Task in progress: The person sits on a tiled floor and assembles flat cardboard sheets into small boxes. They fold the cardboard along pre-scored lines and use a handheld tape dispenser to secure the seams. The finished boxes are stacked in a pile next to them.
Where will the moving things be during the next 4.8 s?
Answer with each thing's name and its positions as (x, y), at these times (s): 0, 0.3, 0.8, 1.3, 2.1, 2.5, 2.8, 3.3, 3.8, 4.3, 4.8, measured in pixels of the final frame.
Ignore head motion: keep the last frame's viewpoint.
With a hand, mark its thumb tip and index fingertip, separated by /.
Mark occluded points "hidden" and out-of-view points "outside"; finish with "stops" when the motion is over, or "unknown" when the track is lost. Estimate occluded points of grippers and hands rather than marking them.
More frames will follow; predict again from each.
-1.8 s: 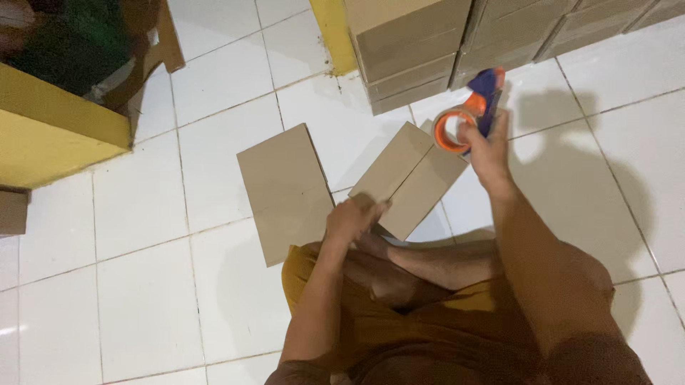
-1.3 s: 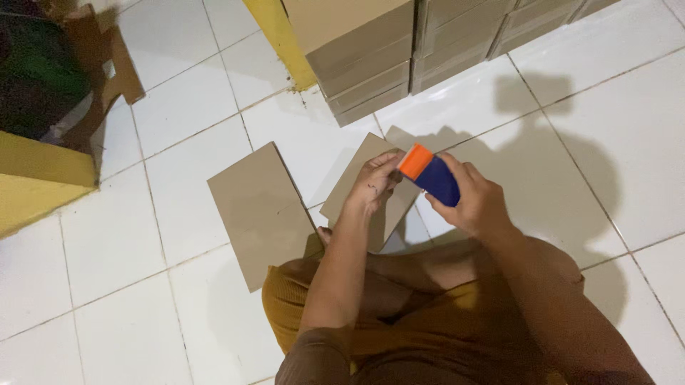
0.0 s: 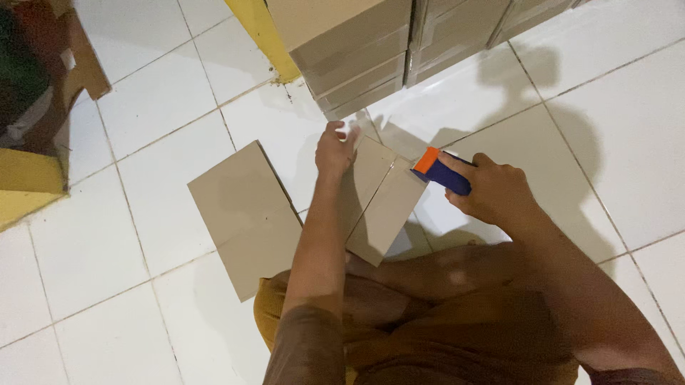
orange and blue tape dispenser: (441, 171) (462, 183) (451, 173) (460, 184) stops
small cardboard box: (380, 200) (377, 198) (377, 204) (391, 208) (392, 226) (392, 226) (392, 226) (392, 226) (392, 226) (392, 226) (373, 194)
left hand: (360, 125)/(352, 129) (380, 139)/(362, 138) (352, 147)/(341, 153) (362, 152)/(356, 163) (349, 149)/(349, 145) (348, 161)/(356, 144) (341, 168)/(358, 150) (384, 168)/(390, 159) (398, 164)/(393, 159) (358, 162)/(368, 167) (354, 167)/(326, 165)
right hand: (449, 195)/(441, 153) (468, 205)/(458, 164) (435, 190)/(443, 163) (407, 148)/(408, 152) (378, 219)/(385, 179) (385, 186)/(386, 179) (396, 165)/(399, 168) (416, 151)/(414, 169) (393, 188)/(382, 165) (428, 160)/(438, 154) (425, 207)/(435, 181)

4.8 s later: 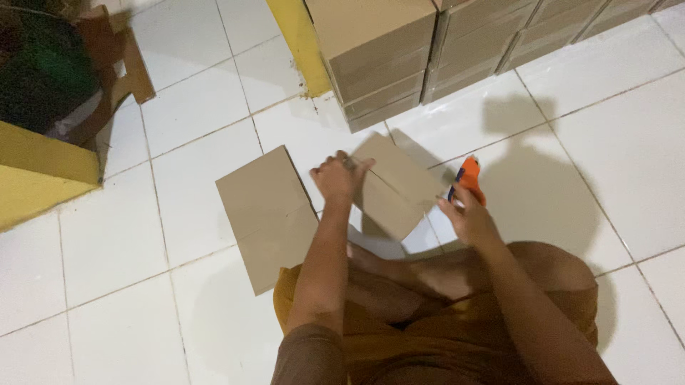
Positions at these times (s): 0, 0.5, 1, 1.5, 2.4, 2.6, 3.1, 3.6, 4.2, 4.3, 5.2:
orange and blue tape dispenser: (468, 181) (464, 182) (454, 147) (445, 142) (454, 147) (448, 147) (449, 168) (465, 180) stops
small cardboard box: (393, 185) (395, 176) (387, 189) (387, 189) (390, 196) (391, 192) (391, 194) (403, 195) (402, 210) (406, 210) (365, 6)
left hand: (375, 164)/(349, 162) (388, 188)/(354, 155) (385, 162)/(377, 161) (400, 151)/(406, 155) (363, 138)/(349, 145) (381, 139)/(367, 146) (380, 138)/(368, 141) (373, 146)/(368, 154) (368, 162)/(355, 156) (367, 163)/(354, 152) (294, 48)/(270, 36)
right hand: (440, 203)/(450, 181) (453, 177)/(482, 158) (456, 165)/(467, 134) (442, 182)/(438, 142) (460, 176)/(450, 141) (457, 175)/(447, 141) (461, 186)/(447, 160) (420, 149)/(424, 146) (399, 162)/(404, 138) (388, 214)/(385, 179) (405, 57)/outside

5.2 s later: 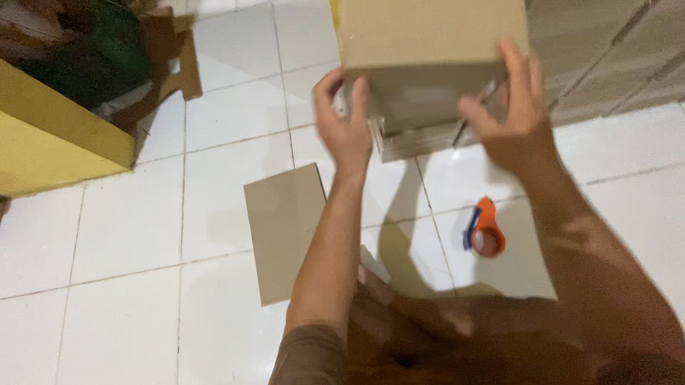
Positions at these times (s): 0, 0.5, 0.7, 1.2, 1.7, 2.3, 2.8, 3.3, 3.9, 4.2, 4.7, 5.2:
small cardboard box (foldable blank): (285, 230) (285, 230) (285, 230) (285, 216) (269, 202) (384, 220) (396, 238) (398, 245) (400, 244) (401, 241) (402, 242) (392, 242)
flat cardboard sheet: hidden hidden hidden hidden (216, 220) (265, 255) stops
left hand: (362, 86)/(342, 72) (375, 103)/(344, 72) (309, 172)/(278, 162) (266, 237)/(254, 248) (230, 246)/(239, 249) (287, 214)/(269, 214) (351, 194)/(326, 171) (360, 201)/(324, 179) (369, 196)/(334, 172) (367, 197)/(332, 171) (354, 200)/(318, 177) (358, 211)/(310, 185)
right hand: (463, 109)/(506, 49) (413, 107)/(430, 50) (346, 174)/(354, 134) (318, 224)/(331, 214) (314, 213)/(325, 194) (416, 240)/(413, 222) (432, 249)/(428, 243) (437, 250)/(431, 244) (414, 235)/(412, 230) (416, 228)/(412, 227) (421, 226)/(420, 223) (403, 248)/(400, 231)

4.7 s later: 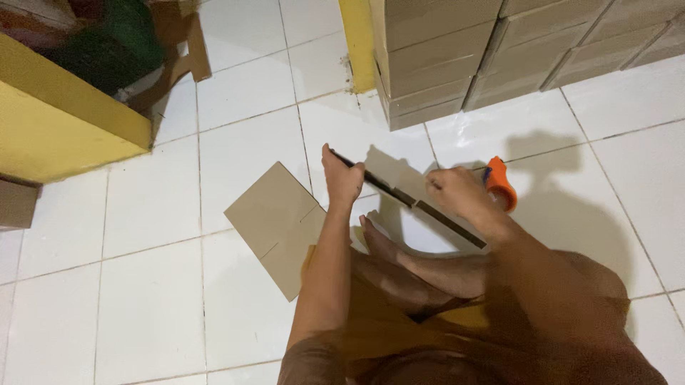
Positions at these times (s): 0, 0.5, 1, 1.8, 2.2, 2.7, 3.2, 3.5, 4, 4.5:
orange and blue tape dispenser: (500, 185) (500, 185) (500, 185) (500, 185) (500, 185) (500, 185) (500, 185) (500, 185) (495, 174) (402, 166)
small cardboard box (foldable blank): (410, 201) (400, 202) (420, 178) (422, 189) (421, 191) (418, 187) (425, 187) (423, 187) (408, 184) (406, 198)
left hand: (361, 163)/(325, 143) (365, 175)/(317, 152) (367, 190)/(357, 138) (441, 226)/(422, 206) (432, 209)/(410, 168) (367, 155)/(368, 142) (407, 153)/(397, 149) (409, 150)/(397, 152) (374, 153)/(365, 164) (371, 155)/(361, 163)
right hand: (428, 186)/(428, 184) (411, 208)/(407, 193) (449, 160)/(461, 121) (422, 175)/(407, 161) (463, 152)/(458, 141) (426, 174)/(434, 151) (423, 173)/(427, 148) (422, 177)/(426, 153) (491, 185)/(515, 154) (402, 189)/(405, 150)

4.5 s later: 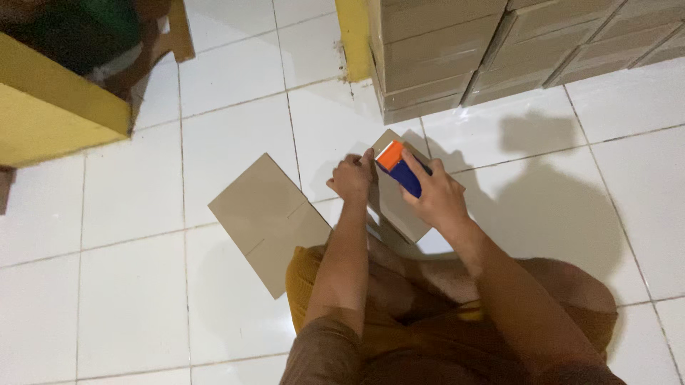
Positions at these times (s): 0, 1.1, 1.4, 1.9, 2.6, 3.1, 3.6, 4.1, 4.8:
orange and blue tape dispenser: (402, 168) (398, 174) (392, 174) (395, 176) (385, 173) (409, 192) (483, 163) (475, 151) (468, 163)
small cardboard box (foldable blank): (405, 197) (395, 205) (402, 205) (402, 208) (360, 165) (365, 165) (423, 181) (408, 195) (417, 200)
left hand: (369, 149)/(358, 157) (359, 144)/(359, 148) (364, 144)/(364, 146) (376, 157)/(368, 156) (324, 132)/(320, 138) (325, 135)/(321, 140) (390, 194)/(377, 193) (441, 218)/(424, 170) (434, 132)/(439, 143)
right hand: (401, 189)/(406, 148) (403, 200)/(400, 162) (398, 199)/(399, 161) (397, 199)/(397, 165) (394, 200)/(384, 167) (421, 214)/(405, 193) (476, 183)/(488, 148) (469, 170)/(496, 135) (464, 186)/(475, 147)

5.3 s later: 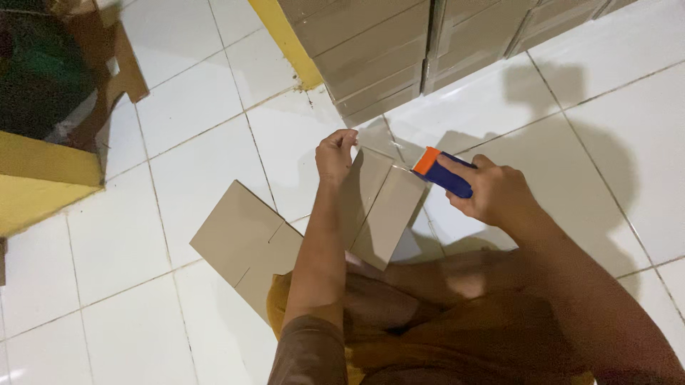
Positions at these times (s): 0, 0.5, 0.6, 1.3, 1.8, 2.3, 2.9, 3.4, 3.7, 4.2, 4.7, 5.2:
orange and blue tape dispenser: (442, 172) (445, 173) (450, 176) (475, 162) (475, 173) (475, 173) (475, 173) (475, 173) (475, 173) (475, 173) (475, 173) (478, 145)
small cardboard box (foldable blank): (380, 207) (384, 206) (384, 203) (391, 193) (393, 201) (390, 202) (381, 204) (380, 202) (381, 200) (380, 195) (379, 191) (386, 197)
left hand: (352, 133)/(355, 134) (375, 146)/(364, 149) (377, 144)/(366, 147) (357, 140)/(352, 146) (369, 146)/(364, 152) (352, 153)/(345, 142) (369, 159)/(355, 158) (367, 159)/(352, 158) (365, 160)/(351, 160) (345, 162)/(334, 170) (368, 210)/(322, 188) (387, 207)/(341, 179)
right hand: (449, 196)/(441, 156) (453, 197)/(443, 157) (465, 201)/(454, 161) (431, 162)/(439, 148) (410, 137)/(415, 145) (372, 212)/(378, 176) (393, 220)/(383, 210) (406, 221)/(396, 201) (418, 220)/(416, 192) (410, 224)/(445, 186) (463, 133)/(476, 121) (475, 159)/(497, 128)

